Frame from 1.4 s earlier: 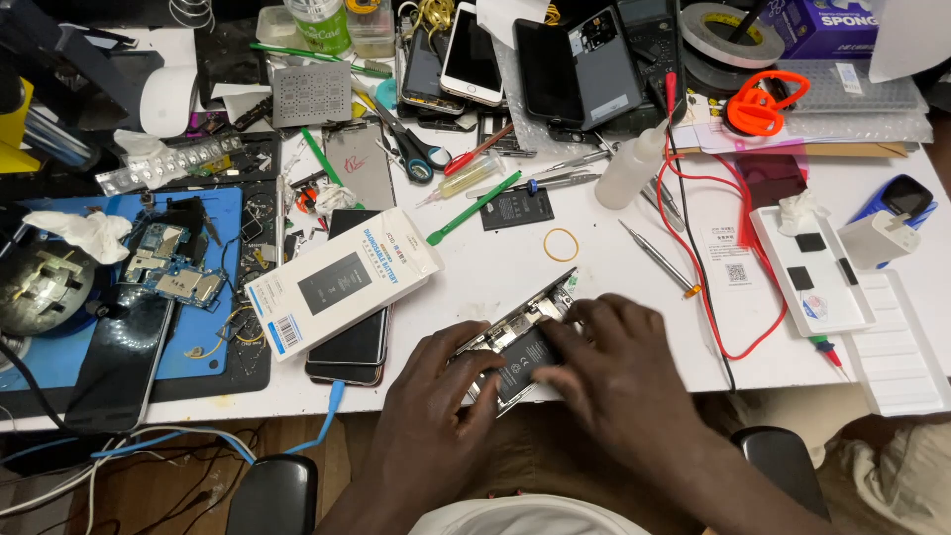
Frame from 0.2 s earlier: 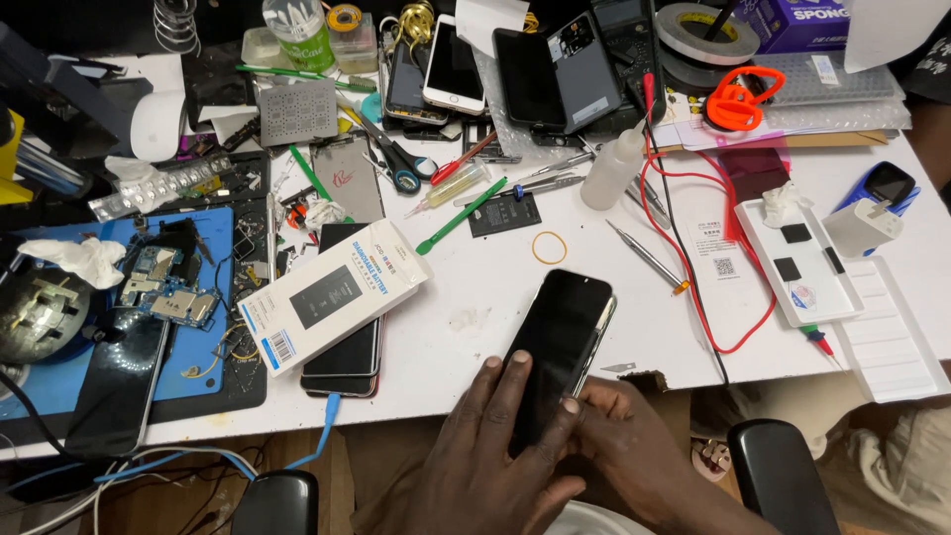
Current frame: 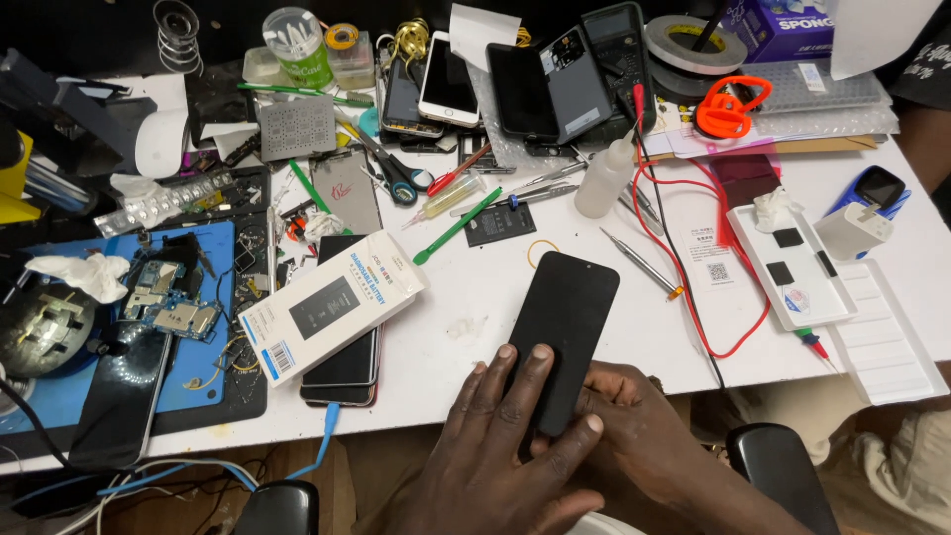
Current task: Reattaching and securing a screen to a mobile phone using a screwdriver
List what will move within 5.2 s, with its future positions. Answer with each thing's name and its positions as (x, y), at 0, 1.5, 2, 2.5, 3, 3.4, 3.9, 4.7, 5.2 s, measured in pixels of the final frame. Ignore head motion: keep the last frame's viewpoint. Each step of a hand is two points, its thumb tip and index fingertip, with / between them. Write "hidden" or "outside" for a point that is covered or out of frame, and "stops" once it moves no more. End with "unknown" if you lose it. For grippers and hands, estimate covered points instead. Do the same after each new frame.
green-framed smartphone with black screen: (562, 339) (535, 338) (502, 329) (532, 326) (538, 325) (539, 330) (539, 332) (529, 337) (528, 339)
left hand: (612, 502)/(597, 418) (521, 336)/(514, 263) (534, 327)/(475, 241) (491, 326)/(470, 260) (502, 338)/(501, 255) (520, 337)/(529, 284) (520, 344)/(523, 302) (512, 334)/(506, 288) (515, 335)/(511, 285)
right hand: (554, 389)/(541, 408) (531, 374)/(540, 240) (537, 453)/(545, 387) (585, 387)/(593, 332) (530, 426)/(589, 320) (534, 424)/(594, 326) (536, 419)/(594, 328) (534, 422)/(589, 334) (531, 419)/(581, 331)

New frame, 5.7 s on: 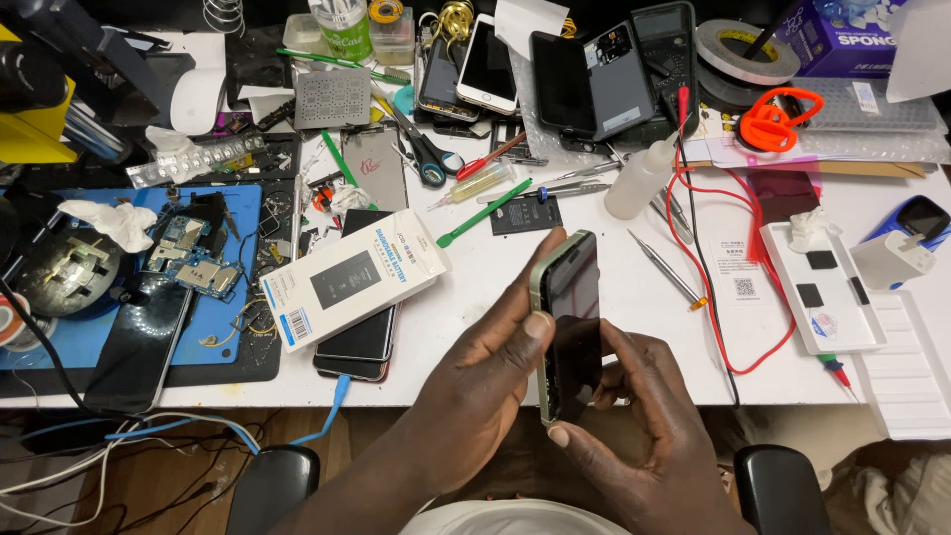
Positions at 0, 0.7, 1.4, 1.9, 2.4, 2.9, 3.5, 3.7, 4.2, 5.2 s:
green-framed smartphone with black screen: (569, 330) (556, 342) (528, 333) (552, 352) (589, 424) (545, 441) (539, 428) (539, 426) (578, 337) (565, 383)
left hand: (542, 315)/(563, 233) (557, 331)/(566, 289) (467, 270)/(485, 243) (513, 296)/(529, 278) (492, 395)/(620, 322) (432, 300)/(520, 378) (421, 280)/(510, 372) (424, 282)/(512, 373) (533, 327)/(569, 235) (568, 313)/(610, 280)
right hand: (559, 429)/(602, 320) (541, 440)/(600, 355) (603, 385)/(605, 395) (602, 377)/(600, 408) (599, 357)/(611, 415) (555, 376)/(530, 398) (550, 485)/(525, 385) (547, 483)/(524, 386) (563, 419)/(594, 331) (619, 324)/(588, 286)

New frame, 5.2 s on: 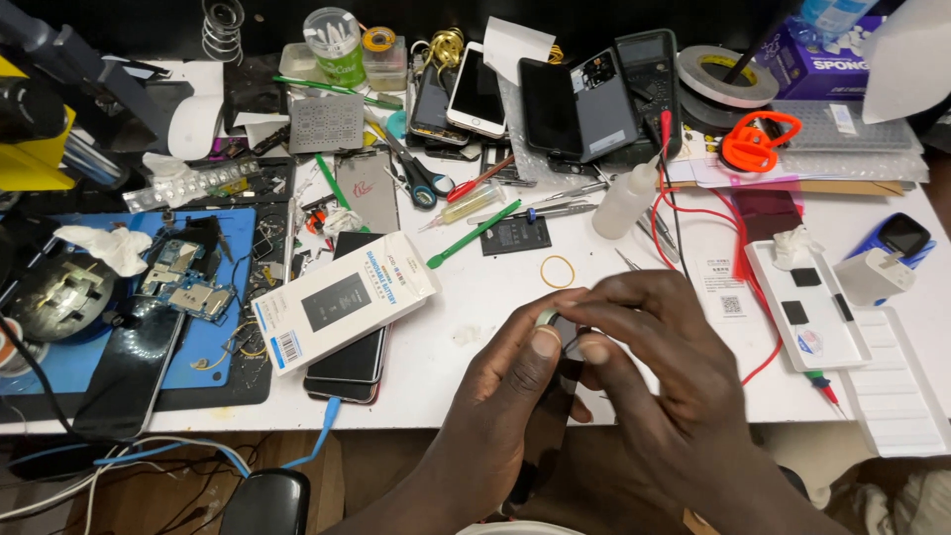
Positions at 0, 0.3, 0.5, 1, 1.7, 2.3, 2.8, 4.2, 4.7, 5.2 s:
green-framed smartphone with black screen: (547, 401) (544, 396) (544, 407) (567, 466) (559, 459) (541, 457) (541, 460) (485, 310) (524, 339) (549, 322)
left hand: (548, 332)/(591, 299) (549, 331)/(582, 291) (552, 335)/(594, 313) (553, 369)/(615, 376) (530, 374)/(601, 428) (491, 380)/(570, 405) (492, 390)/(568, 412) (376, 234)/(469, 185) (460, 229)/(571, 232) (576, 361)/(521, 245)
right hand: (597, 343)/(568, 306) (575, 322)/(568, 312) (575, 315)/(581, 318) (563, 339)/(588, 373) (535, 369)/(572, 396) (499, 361)/(539, 383) (499, 364)/(546, 389) (569, 379)/(549, 347) (564, 413)/(546, 337) (573, 371)/(596, 288)

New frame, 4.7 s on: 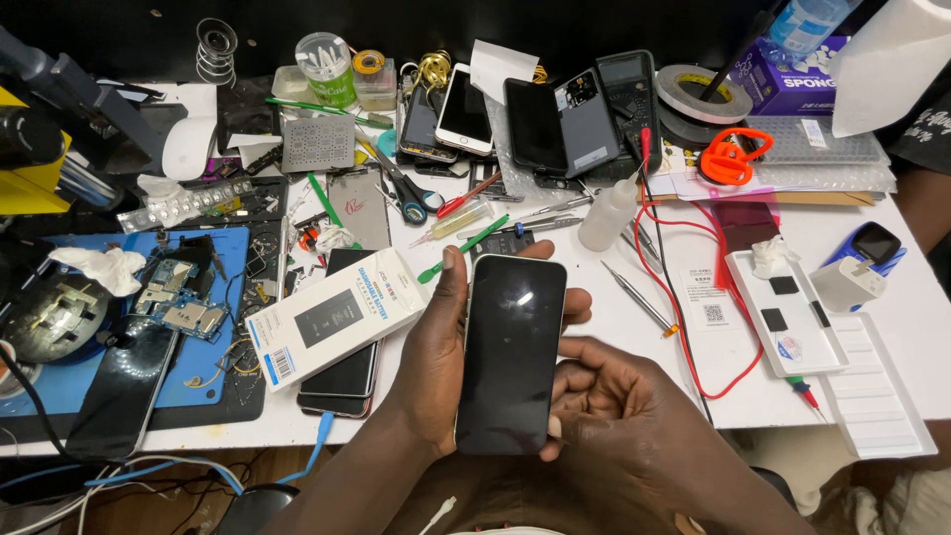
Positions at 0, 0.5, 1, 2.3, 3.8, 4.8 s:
green-framed smartphone with black screen: (511, 354) (536, 336) (549, 354) (542, 362) (513, 372) (515, 387)
left hand: (447, 250)/(554, 251) (561, 374)/(507, 262) (563, 423)/(507, 287) (537, 433)/(542, 327) (537, 421)/(504, 313) (484, 448)/(505, 341)
right hand: (551, 424)/(533, 351) (560, 383)/(581, 302) (588, 344)/(575, 302) (588, 342)/(576, 317) (542, 410)/(550, 338) (613, 448)/(594, 433)

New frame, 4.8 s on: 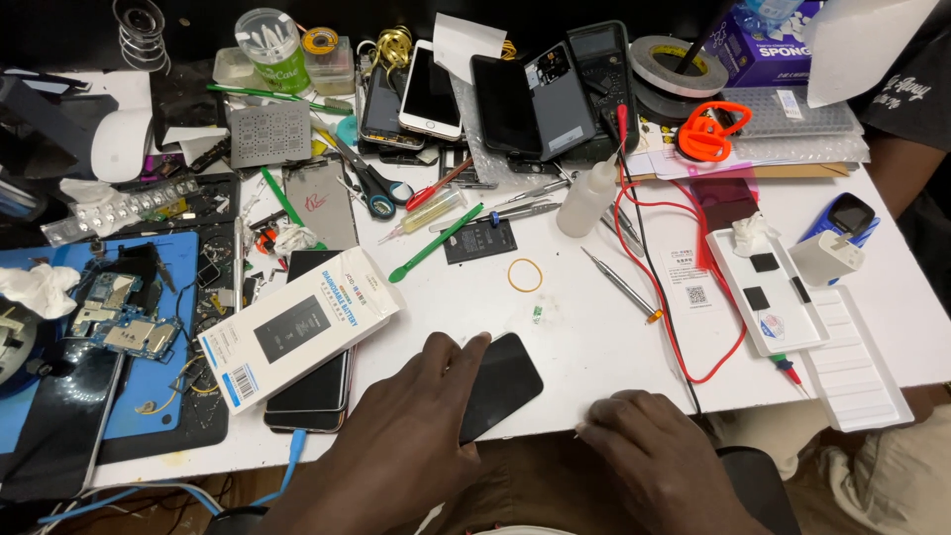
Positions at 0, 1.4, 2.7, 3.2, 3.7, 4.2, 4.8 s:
green-framed smartphone with black screen: (495, 386) (495, 359) (483, 356) (479, 359) (482, 359) stops
small metal scalpel blade: hidden (540, 333) (520, 327) (514, 331) (516, 332) (521, 329) (515, 339)
left hand: (465, 453)/(482, 339) (518, 386)/(452, 313) (541, 393)/(458, 307) (541, 390)/(451, 316) (537, 390)/(450, 315) (533, 406)/(457, 311) (530, 386)/(460, 306)
right hand: (599, 442)/(579, 428) (564, 350)/(554, 347) (538, 343)/(529, 347) (531, 345)/(521, 340) (524, 346)/(522, 348) (532, 349)/(524, 338) (526, 351)/(523, 332)

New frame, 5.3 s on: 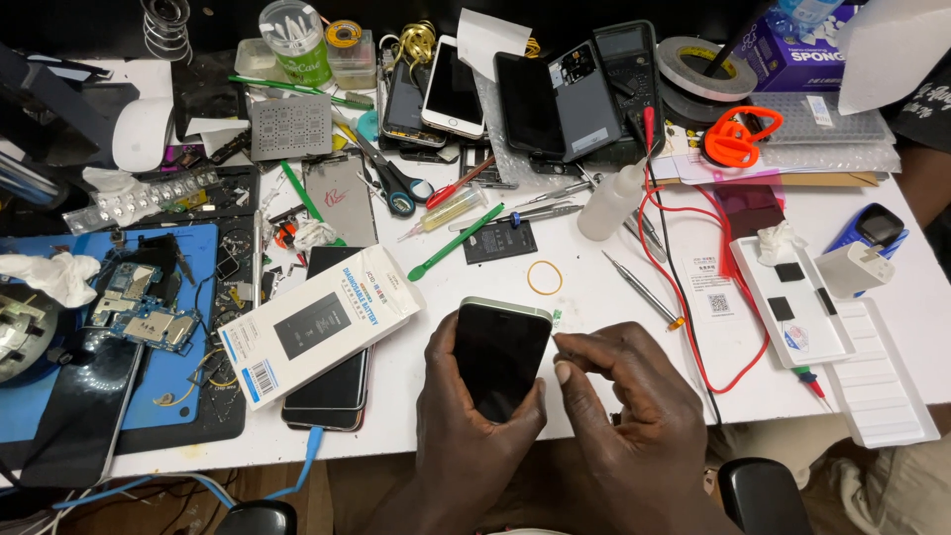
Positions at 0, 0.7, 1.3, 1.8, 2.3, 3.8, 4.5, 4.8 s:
green-framed smartphone with black screen: (501, 358) (506, 366) (510, 371) (512, 372) (510, 360) (573, 405) (561, 376) (539, 344)
small metal scalpel blade: (552, 344) (556, 340) (573, 346) (575, 348) hidden hidden hidden (625, 339)
left hand: (541, 389)/(462, 307) (541, 395)/(464, 318) (541, 393)/(467, 325) (539, 393)/(468, 329) (544, 406)/(497, 314) (525, 453)/(564, 328) (549, 462)/(544, 312) (558, 436)/(524, 333)
right hand: (564, 368)/(556, 341) (583, 353)/(569, 339) (585, 358)/(570, 347) (587, 370)/(565, 342) (621, 356)/(608, 330) (608, 407)/(618, 376) (595, 390)/(612, 351) (566, 496)/(582, 401)

